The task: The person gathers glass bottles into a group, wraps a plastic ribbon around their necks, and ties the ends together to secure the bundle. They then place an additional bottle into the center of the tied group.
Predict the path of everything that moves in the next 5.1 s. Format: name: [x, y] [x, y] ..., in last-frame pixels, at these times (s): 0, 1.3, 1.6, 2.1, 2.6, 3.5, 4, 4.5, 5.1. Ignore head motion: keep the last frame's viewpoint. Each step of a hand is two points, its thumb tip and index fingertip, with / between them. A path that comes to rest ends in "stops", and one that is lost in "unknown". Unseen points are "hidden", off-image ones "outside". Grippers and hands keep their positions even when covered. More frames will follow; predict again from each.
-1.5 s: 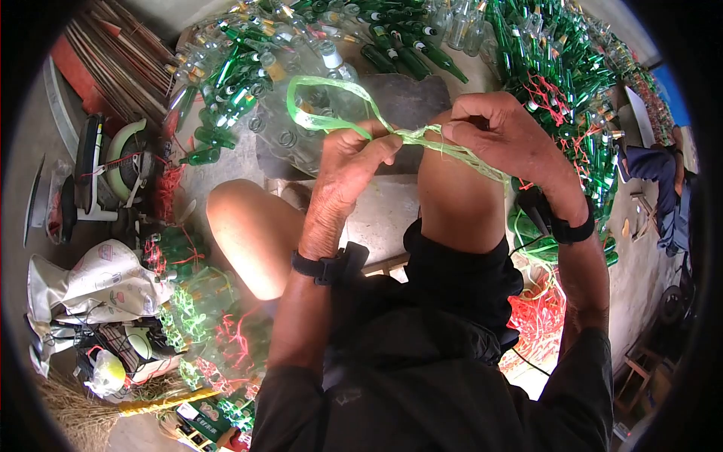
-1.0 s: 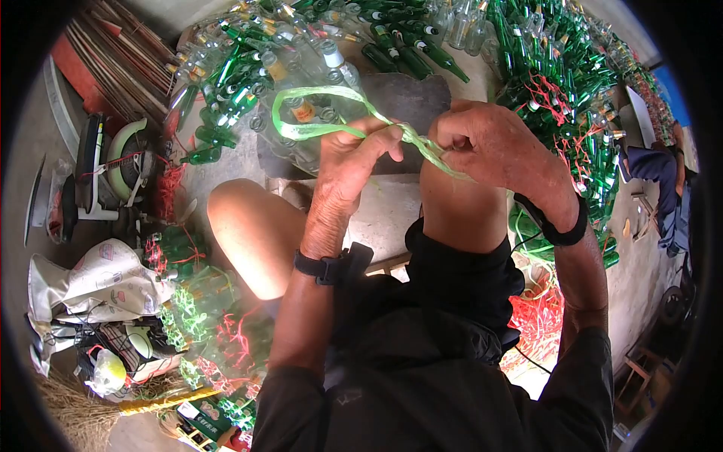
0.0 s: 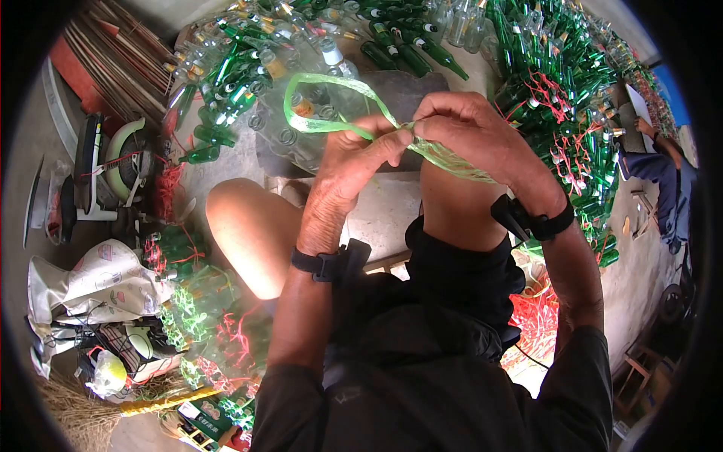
light green plastic ribbon: [384, 111] [422, 135] [444, 122] [496, 95] [506, 136] [475, 120] [428, 176] [419, 186] [352, 103]
left hand: [406, 133]/[403, 147] [406, 156]/[406, 146] [403, 153]/[404, 145] [400, 141]/[400, 147] [389, 131]/[393, 145] [400, 156]/[402, 161] [422, 184]/[417, 176] [411, 191]/[408, 177] [351, 131]/[324, 117]
right hand: [421, 129]/[425, 140] [447, 113]/[438, 119] [489, 91]/[474, 92] [582, 108]/[568, 99] [623, 164]/[619, 152] [563, 163]/[560, 151] [377, 144]/[382, 141] [355, 133]/[355, 146] [357, 102]/[367, 111]

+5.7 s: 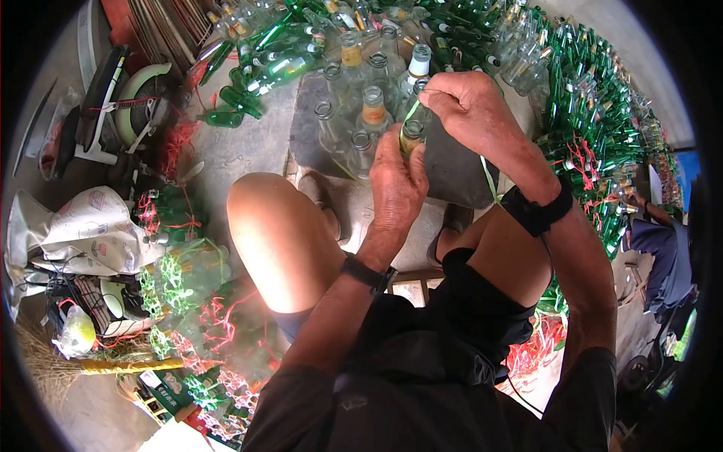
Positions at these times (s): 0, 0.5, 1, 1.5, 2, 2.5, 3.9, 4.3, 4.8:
light green plastic ribbon: [413, 110] [420, 107] [439, 128] [426, 148] [414, 143] [411, 148] [450, 136] [430, 101] [336, 66]
left hand: [418, 149]/[404, 126] [417, 148]/[405, 127] [416, 149]/[401, 126] [416, 148]/[402, 127] [416, 154]/[398, 128] [418, 161]/[397, 129] [373, 165]/[388, 159] [358, 164]/[375, 161] [316, 159]/[338, 158]
right hand: [432, 94]/[434, 105] [440, 91]/[445, 100] [459, 131]/[463, 139] [439, 173]/[440, 171] [417, 179]/[416, 169] [412, 186]/[408, 170] [568, 126]/[577, 136] [537, 50]/[542, 74] [375, 7]/[391, 13]

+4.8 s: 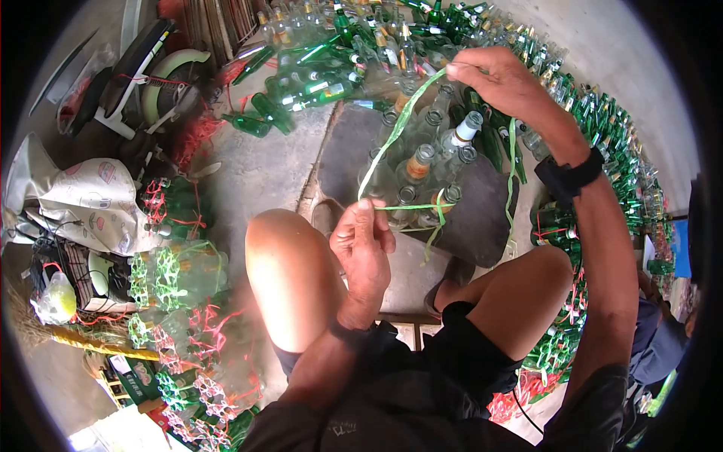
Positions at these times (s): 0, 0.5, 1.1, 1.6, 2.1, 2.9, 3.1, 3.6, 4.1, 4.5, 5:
light green plastic ribbon: [403, 119] [379, 116] [383, 120] [381, 122] [379, 126] [395, 200] [399, 199] stops
left hand: [363, 203]/[382, 207] [355, 189]/[374, 196] [362, 175]/[380, 188] [368, 173]/[384, 186] [368, 169]/[385, 183] [411, 220]/[412, 219] [444, 225]/[429, 201] [450, 204]/[442, 185] [450, 203]/[441, 184] [449, 204]/[441, 183] [446, 207]/[442, 185]
right hand: [452, 71]/[461, 78] [404, 69]/[409, 65] [425, 80]/[438, 81] [453, 90]/[454, 98] [470, 117]/[463, 120] [500, 152]/[499, 152] [501, 173]/[501, 173] [477, 199]/[479, 195] [470, 206]/[472, 203] [468, 226]/[467, 220] [459, 235]/[461, 229]

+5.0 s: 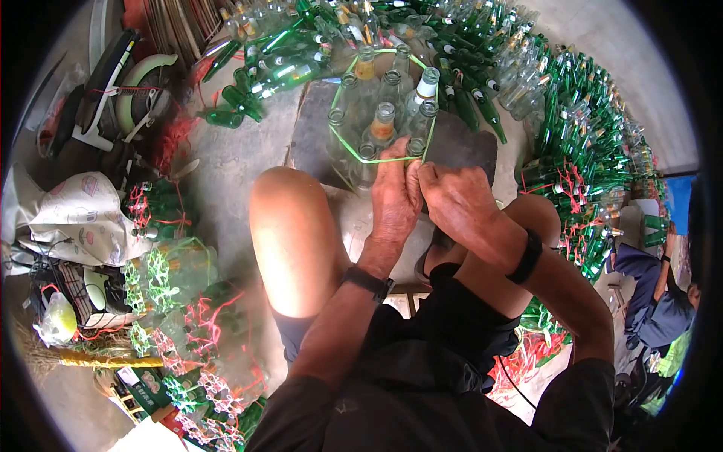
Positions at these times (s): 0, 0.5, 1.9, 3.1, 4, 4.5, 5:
light green plastic ribbon: [371, 160] [371, 168] [370, 161] [375, 160] [387, 158] [389, 159] [373, 160]
left hand: [415, 163]/[408, 142] [418, 175]/[409, 149] [417, 163]/[409, 145] [417, 165]/[412, 147] [410, 178]/[415, 180] [396, 175]/[404, 182] [385, 168]/[378, 172]
right hand: [432, 189]/[432, 183] [423, 208]/[424, 203] [408, 131]/[411, 131] [439, 157]/[438, 149] [428, 230]/[425, 220] [432, 262]/[432, 251] [409, 143]/[396, 139]

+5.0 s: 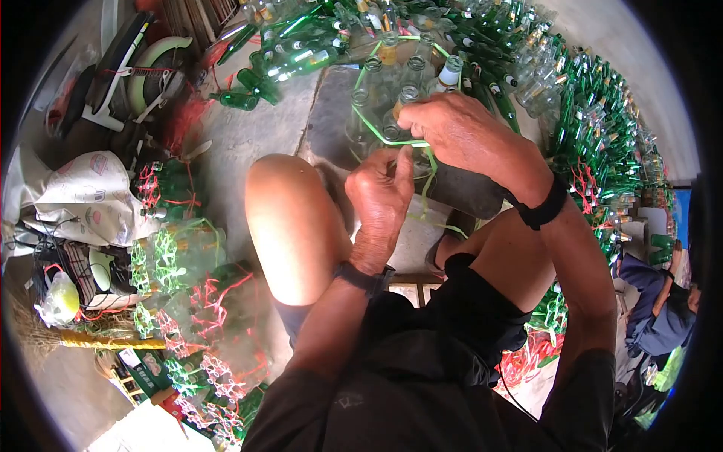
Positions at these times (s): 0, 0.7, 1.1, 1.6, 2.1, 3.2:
light green plastic ribbon: [395, 142] [397, 144] [403, 141] [415, 140] stops
left hand: [407, 151]/[399, 155] [403, 150]/[399, 160] [410, 148]/[421, 162] [419, 146]/[436, 158] stops
right hand: [433, 128]/[420, 123] [420, 131]/[408, 126] [419, 111]/[414, 101] [439, 108]/[435, 83] [433, 108]/[417, 73] [413, 106]/[404, 91]

